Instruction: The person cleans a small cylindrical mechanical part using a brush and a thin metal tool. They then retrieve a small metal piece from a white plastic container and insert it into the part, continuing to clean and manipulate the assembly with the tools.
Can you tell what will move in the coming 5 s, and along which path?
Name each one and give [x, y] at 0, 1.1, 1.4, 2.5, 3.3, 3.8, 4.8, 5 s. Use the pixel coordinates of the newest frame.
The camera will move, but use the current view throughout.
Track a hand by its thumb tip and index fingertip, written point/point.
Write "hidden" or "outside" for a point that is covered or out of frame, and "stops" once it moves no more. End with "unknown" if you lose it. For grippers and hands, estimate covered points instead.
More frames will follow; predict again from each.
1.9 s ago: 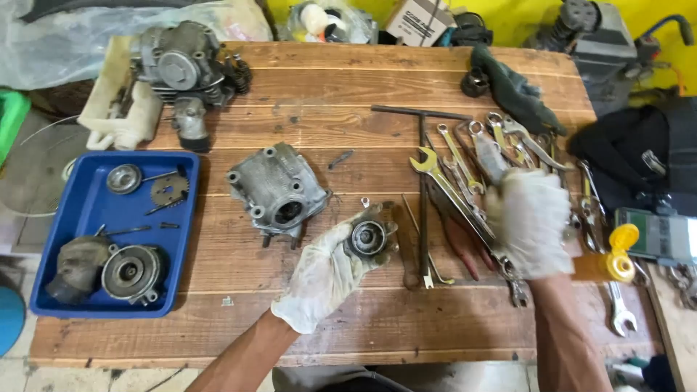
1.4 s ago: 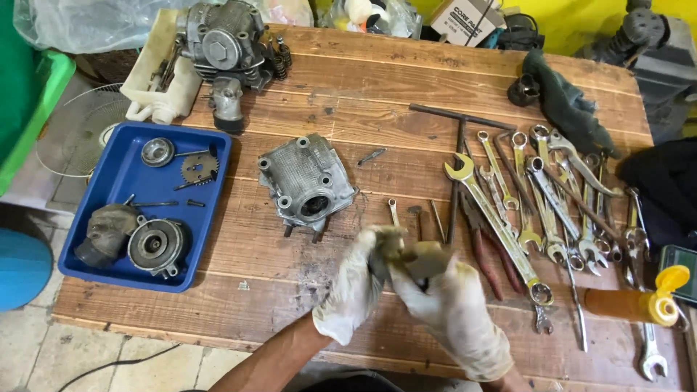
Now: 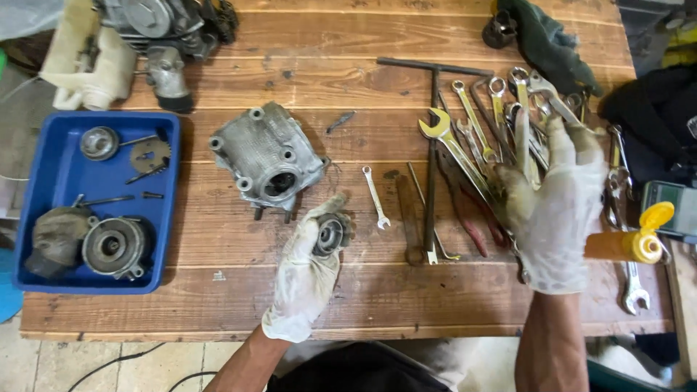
small cylindrical metal part: [329, 234] [361, 219] [369, 205] [368, 229] [372, 234] [372, 229] [372, 215] [371, 213]
worn paint brush: [529, 169] [497, 206] stops
thin flat metal tool: hidden hidden [433, 257] [380, 229] [384, 235] [390, 232] [383, 239] [405, 225]
left hand: [314, 223]/[338, 199] [343, 199]/[376, 187] [354, 187]/[379, 177] [364, 209]/[387, 216] [369, 219]/[389, 216] [370, 215]/[391, 208] [356, 210]/[387, 198] [357, 203]/[382, 190]
right hand: [503, 172]/[565, 117] [443, 258]/[447, 247] [442, 270]/[452, 264] [406, 251]/[390, 229] [393, 257]/[395, 235] [404, 242]/[398, 229] [392, 246]/[384, 230] [407, 239]/[403, 223]

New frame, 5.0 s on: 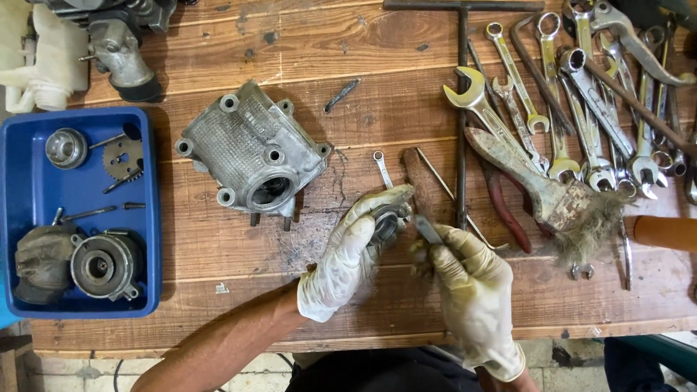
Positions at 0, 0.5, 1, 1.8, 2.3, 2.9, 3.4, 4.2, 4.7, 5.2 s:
small cylindrical metal part: [387, 228] [386, 228] [386, 232] [386, 236] [387, 240] [385, 243] [389, 240] [388, 241] stops
thin flat metal tool: [430, 233] [429, 239] [427, 245] [401, 256] [403, 238] [400, 246] [407, 241] [410, 246] [400, 256] [399, 251]
left hand: [368, 219]/[400, 195] [379, 237]/[405, 203] [383, 237]/[406, 205] [386, 228]/[402, 206] [382, 221]/[407, 216] [379, 220]/[398, 214] [397, 225]/[408, 210] [392, 232]/[412, 213] [381, 227]/[408, 214] [384, 232]/[408, 215]
right hand: [434, 253]/[427, 229] [423, 253]/[443, 239] [423, 253]/[430, 241] [408, 269]/[411, 264] [416, 246]/[419, 241] [425, 250]/[424, 226] [434, 255]/[431, 225] [426, 254]/[421, 240] [416, 265]/[406, 253] [410, 266]/[408, 253]

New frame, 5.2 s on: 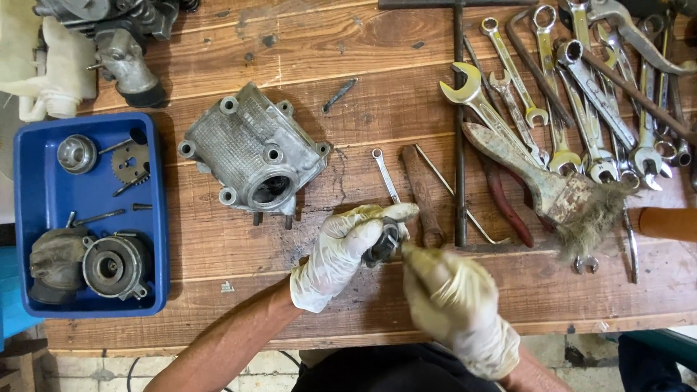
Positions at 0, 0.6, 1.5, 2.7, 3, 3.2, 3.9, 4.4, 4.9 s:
thin flat metal tool: [399, 245] [403, 239] [398, 254] [395, 254] [408, 238] [395, 239] [418, 246] [389, 258] [412, 252]
left hand: [380, 226]/[406, 208] [381, 224]/[406, 210] [392, 232]/[413, 210] [382, 230]/[408, 206] [371, 229]/[402, 204] [356, 211]/[401, 201] [354, 201]/[404, 215] [377, 225]/[408, 213] [388, 233]/[418, 223]
right hand: [410, 260]/[407, 247] [419, 248]/[413, 239] [415, 265]/[407, 252] [398, 268]/[397, 256] [420, 249]/[420, 240] [406, 251]/[406, 241] [433, 260]/[440, 249] [398, 270]/[398, 258] [412, 255]/[412, 245]

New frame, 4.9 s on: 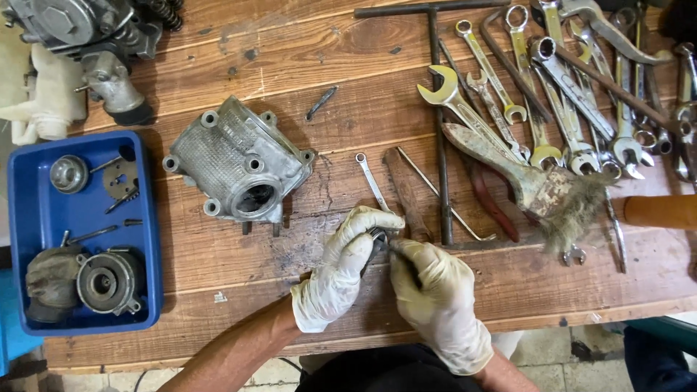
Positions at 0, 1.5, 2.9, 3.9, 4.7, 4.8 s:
small cylindrical metal part: [377, 242] [370, 244] [365, 240] [359, 246] [368, 251] [371, 247]
thin flat metal tool: [396, 253] [417, 238] [365, 247] [382, 276] stops
left hand: [367, 235]/[398, 224] [355, 235]/[396, 212] [350, 221]/[396, 211] [349, 223]/[394, 213] [359, 225]/[405, 219] [364, 225]/[410, 222]
right hand: [397, 255]/[396, 246] [429, 258]/[427, 241] [387, 267]/[366, 242] [375, 272]/[362, 259] [372, 271]/[360, 262] [367, 267]/[362, 265]

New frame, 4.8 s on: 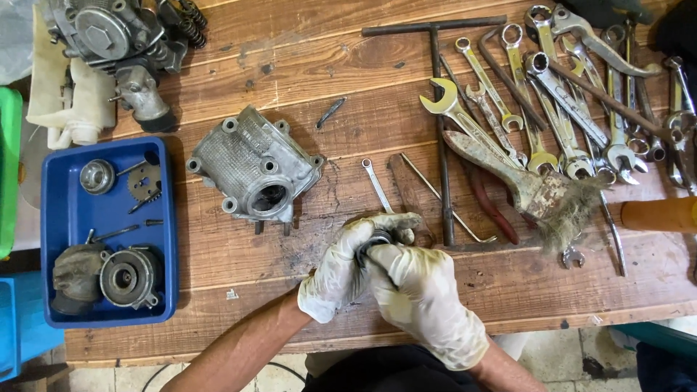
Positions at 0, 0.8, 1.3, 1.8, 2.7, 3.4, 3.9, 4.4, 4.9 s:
small cylindrical metal part: [376, 244] [370, 251] [366, 244] [362, 251] [385, 252] [360, 228] hidden hidden hidden
thin flat metal tool: [390, 273] [389, 247] [360, 260] [356, 266] hidden hidden [433, 239] [430, 249] [421, 266]
left hand: [369, 222]/[413, 221] [363, 222]/[406, 221] [367, 222]/[402, 217] [366, 219]/[401, 220] [380, 212]/[410, 218] [351, 201]/[369, 236] [376, 224]/[383, 182] [344, 245]/[365, 215] [366, 251]/[362, 216]
right hand: [372, 262]/[368, 259] [391, 263]/[400, 265] [368, 263]/[367, 253] [365, 271]/[364, 262] [382, 254]/[381, 249] unknown

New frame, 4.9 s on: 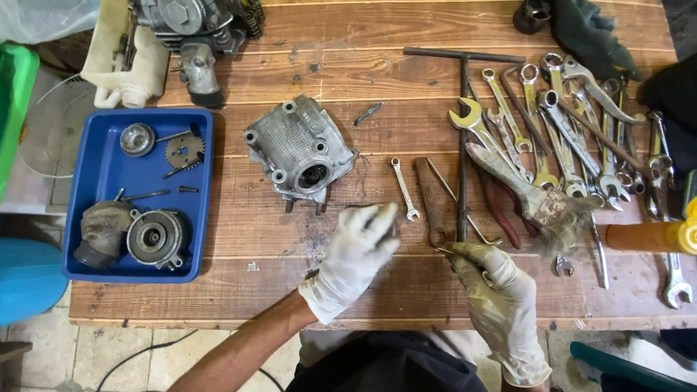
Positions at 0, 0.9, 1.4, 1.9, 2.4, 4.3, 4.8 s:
thin flat metal tool: [446, 252] [408, 243] [409, 249] [410, 246] [399, 247] hidden hidden
white plastic container: [125, 57] [125, 57] [125, 57] [125, 57] [125, 57] [122, 40] outside
left hand: [394, 236]/[393, 205] [382, 215]/[418, 220] [390, 221]/[428, 231] [392, 219]/[430, 233] [376, 218]/[419, 219] [108, 60]/[97, 61] outside
right hand: [456, 262]/[455, 247] [413, 252]/[415, 238] [426, 265]/[413, 251] [429, 261]/[414, 242] [411, 253]/[411, 241] unknown

